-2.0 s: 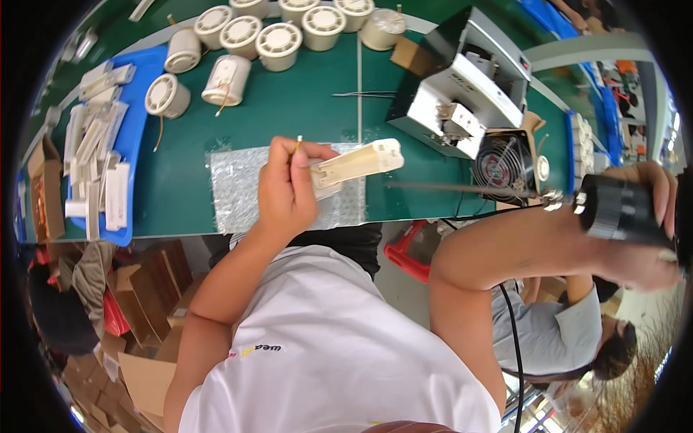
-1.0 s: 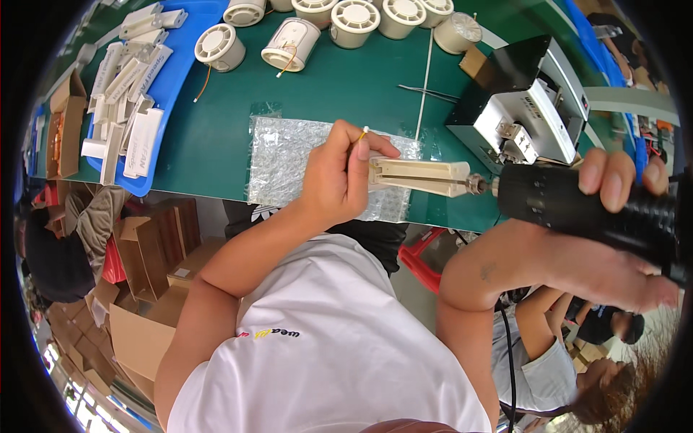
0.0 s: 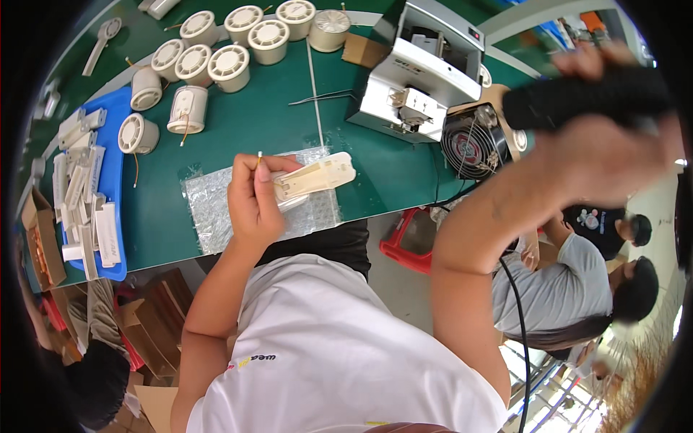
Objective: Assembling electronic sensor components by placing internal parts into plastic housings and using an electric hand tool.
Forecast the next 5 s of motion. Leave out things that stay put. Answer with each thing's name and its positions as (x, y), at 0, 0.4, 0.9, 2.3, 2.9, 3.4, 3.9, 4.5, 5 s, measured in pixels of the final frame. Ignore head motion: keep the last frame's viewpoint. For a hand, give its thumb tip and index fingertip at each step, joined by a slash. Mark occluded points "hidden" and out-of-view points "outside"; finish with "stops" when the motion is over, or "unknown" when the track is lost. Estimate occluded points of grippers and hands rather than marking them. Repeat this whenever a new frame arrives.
black electric screwdriver: (579, 100) (535, 129) (473, 157) (579, 86) stops
white fan with attached handle: (307, 179) (316, 177) (346, 179) outside outside hidden hidden hidden hidden
white plastic handle housing: hidden hidden hidden hidden (82, 120) (326, 113) (316, 164) (291, 180) (320, 184)
white cylindrical fan head: hidden hidden hidden hidden (71, 211) (238, 219) (280, 191) (287, 201) (277, 190)
left hand: (264, 164)/(272, 170) (261, 168)/(269, 169) (278, 170)/(279, 174) (234, 39)/(218, 22) (53, 221)/(57, 197) (247, 200)/(249, 195) (311, 207)/(290, 161) (310, 211)/(290, 168) (304, 210)/(281, 181)
right hand: (669, 163)/(637, 69) (660, 146)/(583, 56) (633, 246)/(563, 94) (600, 154)/(643, 175) (88, 125)/(84, 103) (362, 95)/(338, 70) (316, 181)/(330, 121) (280, 204)/(278, 162) (300, 211)/(311, 164)

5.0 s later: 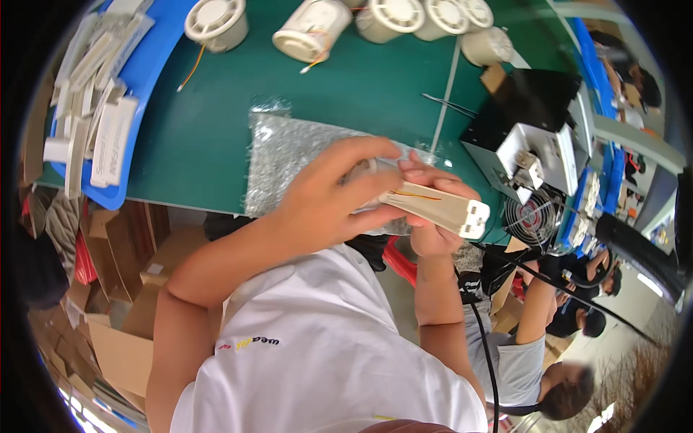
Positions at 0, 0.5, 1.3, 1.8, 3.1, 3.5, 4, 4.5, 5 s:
black electric screwdriver: (639, 251) (639, 251) (622, 265) (591, 243) (608, 294) (632, 238) (590, 260) (588, 270) (636, 284)
white plastic handle housing: (435, 206) (440, 193) (441, 188) (448, 196) (429, 171) (428, 178) (446, 195) (451, 206) (423, 179)
white cylindrical fan head: (374, 182) (385, 189) (403, 199) hidden (389, 191) stops
left hand: (389, 214)/(391, 179) (409, 206)/(407, 198) (400, 170)/(391, 173) (402, 175)/(394, 175) (381, 161)/(375, 161) (387, 163)/(381, 164) (398, 172)/(394, 171) (400, 173)/(400, 172) (387, 168)/(379, 167)
right hand: (398, 220)/(434, 181) (588, 229)/(616, 250) (661, 310)/(658, 245) (653, 320)/(674, 260) (641, 356)/(661, 295) (667, 289)/(658, 228) (628, 354)/(653, 266) (627, 344)/(640, 279) (658, 332)/(664, 288)

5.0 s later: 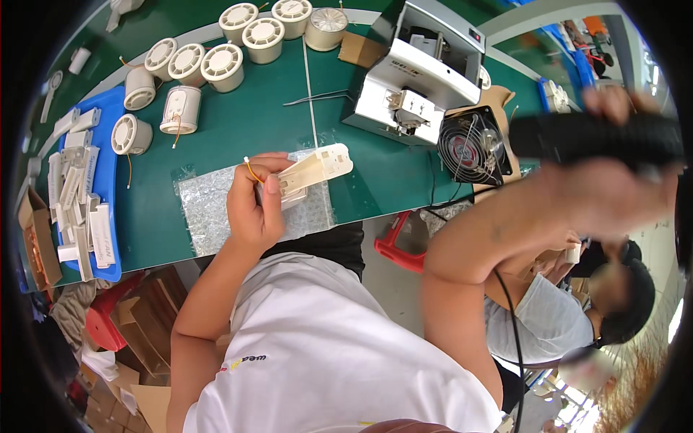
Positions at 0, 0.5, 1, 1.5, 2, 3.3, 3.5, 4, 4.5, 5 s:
black electric screwdriver: (590, 137) (578, 118) (557, 79) (501, 159) (464, 148) (506, 190) (549, 166) (579, 80) stops
white plastic handle housing: (314, 170) (318, 173) (314, 171) (327, 171) (322, 178) (331, 181) (290, 149) (117, 18) stops
white cylindrical fan head: (290, 195) (295, 197) (295, 194) hidden hidden (287, 198) (257, 196) (100, 48) stops
left hand: (273, 176)/(271, 178) (272, 174)/(271, 176) (267, 175)/(267, 177) (286, 172)/(281, 176) (294, 178)/(284, 176) (309, 195)/(296, 186) (294, 194)/(268, 157) (139, 34)/(133, 13) (71, 134)/(71, 119) (53, 143)/(41, 142)

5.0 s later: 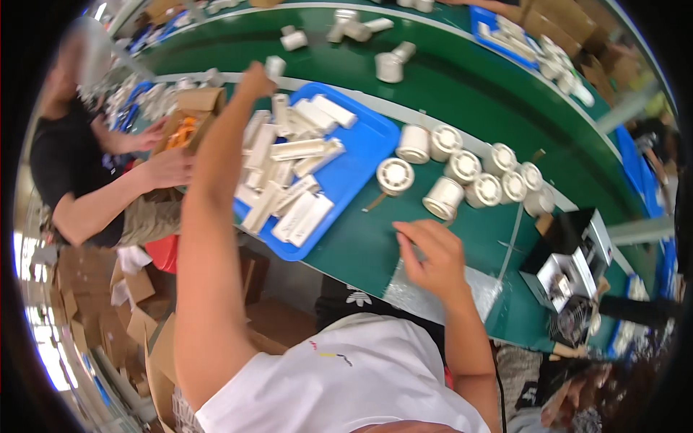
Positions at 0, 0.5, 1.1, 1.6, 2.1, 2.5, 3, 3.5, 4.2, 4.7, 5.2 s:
white plastic handle housing: (274, 69) (494, 272) (496, 304) (497, 345) (508, 324) (514, 310) (480, 359) (515, 309) (503, 329) (498, 311) (476, 295)
white cylindrical fan head: (445, 142) (445, 142) (440, 203) (454, 257) (464, 294) (459, 279) (456, 267) (462, 292) (458, 296) (459, 296) (452, 294)
left hand: (276, 84)/(262, 67) (437, 158)/(471, 132) (421, 195)/(434, 185) (439, 254)/(454, 245) (459, 272)/(463, 288) (456, 305)/(462, 258) (458, 282)/(464, 246) (454, 307)/(468, 279) (462, 305)/(469, 301) (467, 310)/(475, 281) (461, 311)/(468, 281)
right hand: (410, 235)/(405, 222) (482, 266)/(500, 253) (480, 319)/(503, 285) (483, 366)/(502, 324) (488, 327)/(514, 298) (507, 312)/(510, 290) (450, 356)/(488, 341) (513, 318)/(513, 290) (481, 326)/(505, 304) (480, 314)/(493, 297) (453, 304)/(468, 284)

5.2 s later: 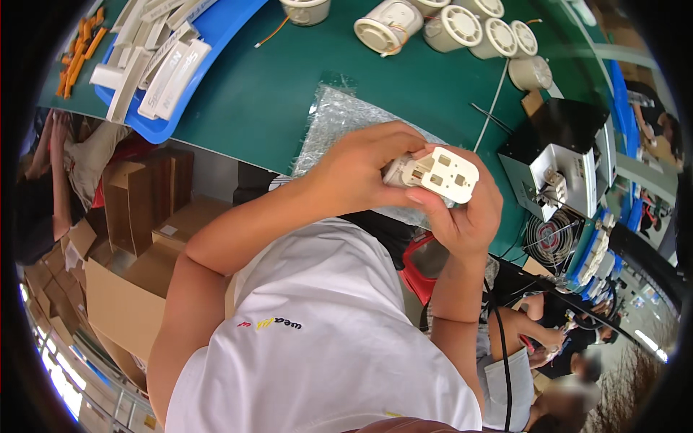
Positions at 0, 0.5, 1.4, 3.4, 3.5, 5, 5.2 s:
black electric screwdriver: (648, 258) (648, 258) (648, 258) (611, 293) (608, 326) (601, 280) (615, 309)
white plastic handle housing: (442, 174) (450, 184) (487, 202) (485, 183) (487, 183) (490, 206) (489, 192)
white cylindrical fan head: (401, 171) (405, 167) (447, 204) (440, 185) (445, 186) hidden (448, 191)
left hand: (416, 198)/(426, 153) (422, 205)/(423, 150) (425, 164)/(421, 164) (434, 149)/(430, 145) (431, 146)/(427, 142) (447, 166)/(442, 161) (434, 159)/(431, 153)
right hand: (405, 188)/(429, 156) (419, 188)/(435, 160) (462, 213)/(482, 196) (649, 358)/(661, 285) unknown

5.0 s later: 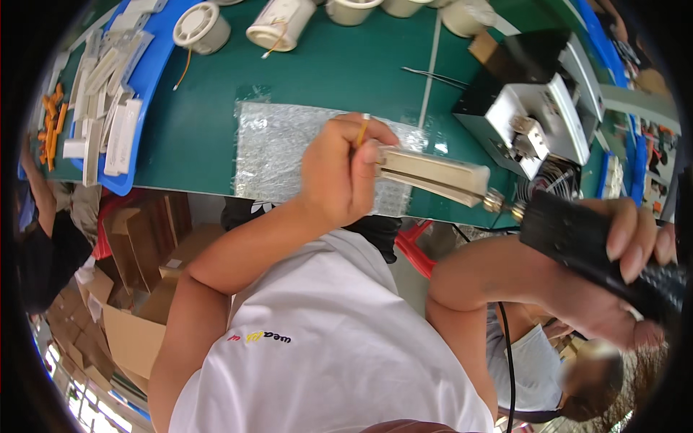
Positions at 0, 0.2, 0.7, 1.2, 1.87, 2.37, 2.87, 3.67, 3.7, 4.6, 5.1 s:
black electric screwdriver: (593, 249) (614, 274) (634, 188) (644, 176) (597, 220) (590, 233) (646, 272) (678, 214) stops
white plastic handle housing: (433, 175) (418, 158) (413, 154) (415, 160) (429, 170) (439, 175) outside outside outside outside hidden
white cylindrical fan head: hidden (376, 172) (381, 173) (376, 173) hidden hidden outside outside stops
white cylindrical fan head: outside outside outside outside hidden hidden hidden hidden hidden (296, 112) (320, 150)
white plastic handle housing: hidden hidden hidden hidden hidden hidden hidden (108, 70) (108, 70) (420, 220) (479, 282)
left hand: (373, 145)/(367, 140) (357, 141)/(354, 136) (352, 139)/(349, 136) (353, 141)/(350, 138) (369, 148)/(359, 145) (383, 164)/(372, 147) outside unknown

